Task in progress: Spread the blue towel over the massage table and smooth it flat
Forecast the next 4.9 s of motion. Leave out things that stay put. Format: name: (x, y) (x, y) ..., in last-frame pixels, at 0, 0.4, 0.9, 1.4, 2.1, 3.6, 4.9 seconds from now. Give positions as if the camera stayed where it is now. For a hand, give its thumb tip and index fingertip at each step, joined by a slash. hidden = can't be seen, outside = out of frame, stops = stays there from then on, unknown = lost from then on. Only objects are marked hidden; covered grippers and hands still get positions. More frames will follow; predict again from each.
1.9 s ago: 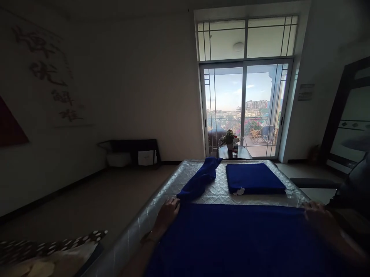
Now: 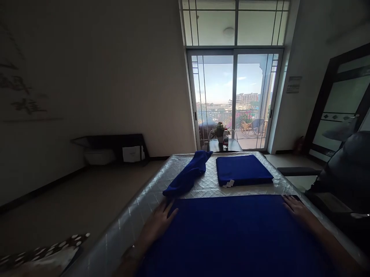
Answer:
left hand: (177, 209)/(173, 200) (176, 210)/(173, 199) (176, 210)/(173, 200) (175, 210)/(173, 199) (174, 212)/(173, 201) (194, 224)/(193, 207) (231, 218)/(229, 206)
right hand: (285, 204)/(283, 196) (271, 207)/(268, 198) (219, 226)/(218, 209) (255, 209)/(255, 198) (284, 206)/(282, 197) (242, 219)/(238, 205) (259, 207)/(257, 197)

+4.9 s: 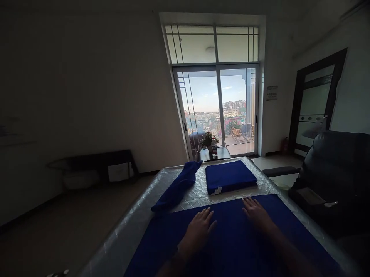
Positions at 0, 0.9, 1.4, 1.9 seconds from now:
left hand: (217, 223)/(215, 212) (172, 220)/(171, 211) (166, 220)/(164, 213) (191, 221)/(191, 212)
right hand: (243, 209)/(241, 200) (245, 210)/(245, 200) (267, 201)/(268, 195) (233, 209)/(231, 200)

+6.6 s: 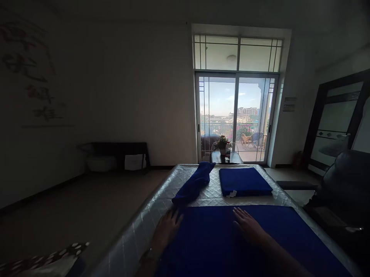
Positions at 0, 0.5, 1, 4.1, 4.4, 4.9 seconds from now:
right hand: (234, 224)/(231, 211) (258, 217)/(258, 207) (282, 214)/(283, 207) (257, 222)/(253, 212) (235, 220)/(229, 210) (248, 216)/(247, 207)

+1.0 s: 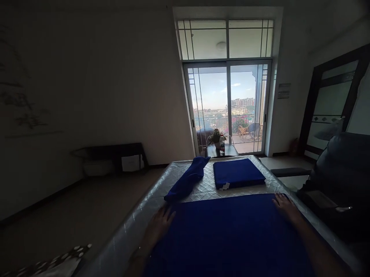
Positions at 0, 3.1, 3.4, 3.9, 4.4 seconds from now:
right hand: (274, 201)/(275, 194) (248, 212)/(245, 202) (226, 212)/(221, 202) (240, 206)/(240, 197) (278, 203)/(274, 202)

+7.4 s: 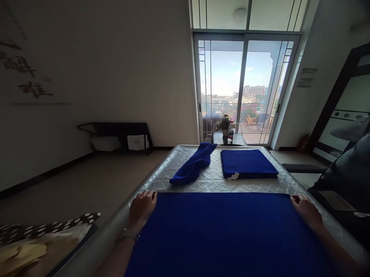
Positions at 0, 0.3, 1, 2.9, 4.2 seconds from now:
left hand: (156, 193)/(156, 193) (170, 197)/(168, 191) (169, 200)/(164, 190) unknown
right hand: (292, 198)/(292, 199) (286, 199)/(285, 195) (282, 203)/(277, 196) (283, 206)/(283, 196) (228, 206)/(229, 195)

